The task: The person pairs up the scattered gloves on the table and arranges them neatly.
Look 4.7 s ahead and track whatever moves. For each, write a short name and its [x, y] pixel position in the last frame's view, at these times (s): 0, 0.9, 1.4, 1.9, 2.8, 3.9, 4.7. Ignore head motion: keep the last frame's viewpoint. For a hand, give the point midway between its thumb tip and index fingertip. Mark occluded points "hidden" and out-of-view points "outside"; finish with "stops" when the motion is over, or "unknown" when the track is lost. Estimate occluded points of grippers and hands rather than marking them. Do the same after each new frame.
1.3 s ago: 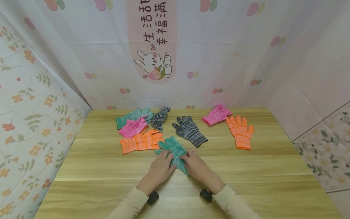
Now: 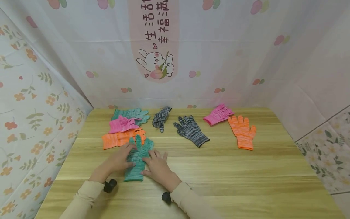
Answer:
teal knit glove: [132, 115] [132, 115] [132, 115] [132, 115] [132, 115] [141, 115] [121, 147]
orange knit glove: [123, 139] [112, 133] stops
left hand: [137, 156] [132, 149] [142, 158] [144, 159] [137, 133] [137, 106] [117, 137]

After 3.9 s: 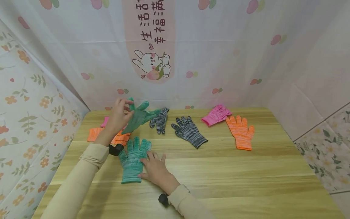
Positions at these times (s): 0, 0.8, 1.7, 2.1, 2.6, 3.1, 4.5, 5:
teal knit glove: [137, 117] [116, 150] [127, 156] [131, 159] [132, 158] [133, 159] [136, 154] [135, 153]
left hand: [134, 108] [113, 139] unknown
right hand: [140, 168] [140, 168] [141, 168] [140, 166] [137, 163] [141, 161] [142, 144] [140, 140]

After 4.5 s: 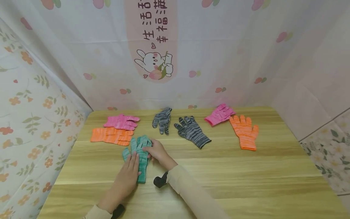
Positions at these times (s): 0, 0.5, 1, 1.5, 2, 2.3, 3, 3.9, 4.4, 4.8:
left hand: [141, 165] [145, 166] [145, 166] [139, 169] [146, 157] [148, 157] [142, 163] [135, 161] stops
right hand: [145, 144] [143, 140] [145, 140] [146, 142] [150, 141] [152, 139] [144, 159] [137, 157] [137, 157] [140, 155]

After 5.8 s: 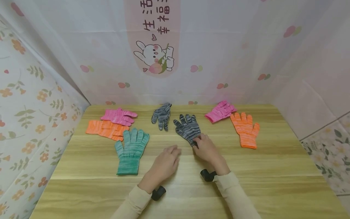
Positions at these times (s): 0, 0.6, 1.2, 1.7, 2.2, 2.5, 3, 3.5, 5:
black and gray knit glove: [189, 130] [177, 147] [169, 154] [167, 155] [170, 158] stops
black and gray knit glove: [162, 116] [162, 116] [162, 116] [162, 116] [162, 116] [162, 116] [163, 115] [163, 117] [176, 135]
left hand: [181, 155] [173, 155] [166, 160] [165, 161] [164, 154] [161, 134] [160, 120] [160, 109] [173, 130]
right hand: [195, 144] [175, 162] [176, 157] [177, 158] stops

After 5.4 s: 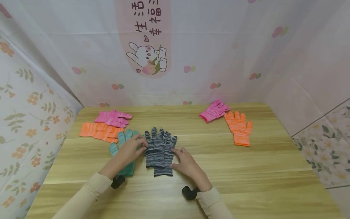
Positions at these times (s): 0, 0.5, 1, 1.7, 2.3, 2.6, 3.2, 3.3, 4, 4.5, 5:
black and gray knit glove: [156, 148] [156, 148] [158, 134] [162, 149] stops
left hand: [149, 148] [144, 147] [151, 156] [151, 154] [154, 149] [157, 149] [158, 132] [159, 132] [157, 133] [160, 153] [161, 158]
right hand: [172, 158] [160, 166] [166, 142] [168, 170] [169, 172] [168, 173] [169, 135] [167, 131] [167, 130] [167, 151] [167, 156]

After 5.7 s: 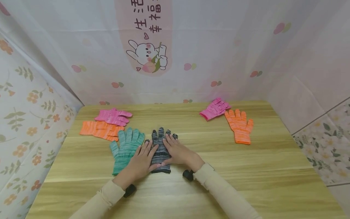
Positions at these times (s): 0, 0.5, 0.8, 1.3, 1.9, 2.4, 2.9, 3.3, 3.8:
orange knit glove: [240, 126] [240, 126] [240, 126] [240, 126] [240, 126] [240, 128] [235, 126] [214, 136] [204, 130]
left hand: [160, 155] [159, 157] [159, 157] [160, 156] [178, 153] [173, 151] [181, 145] [200, 134] [200, 129]

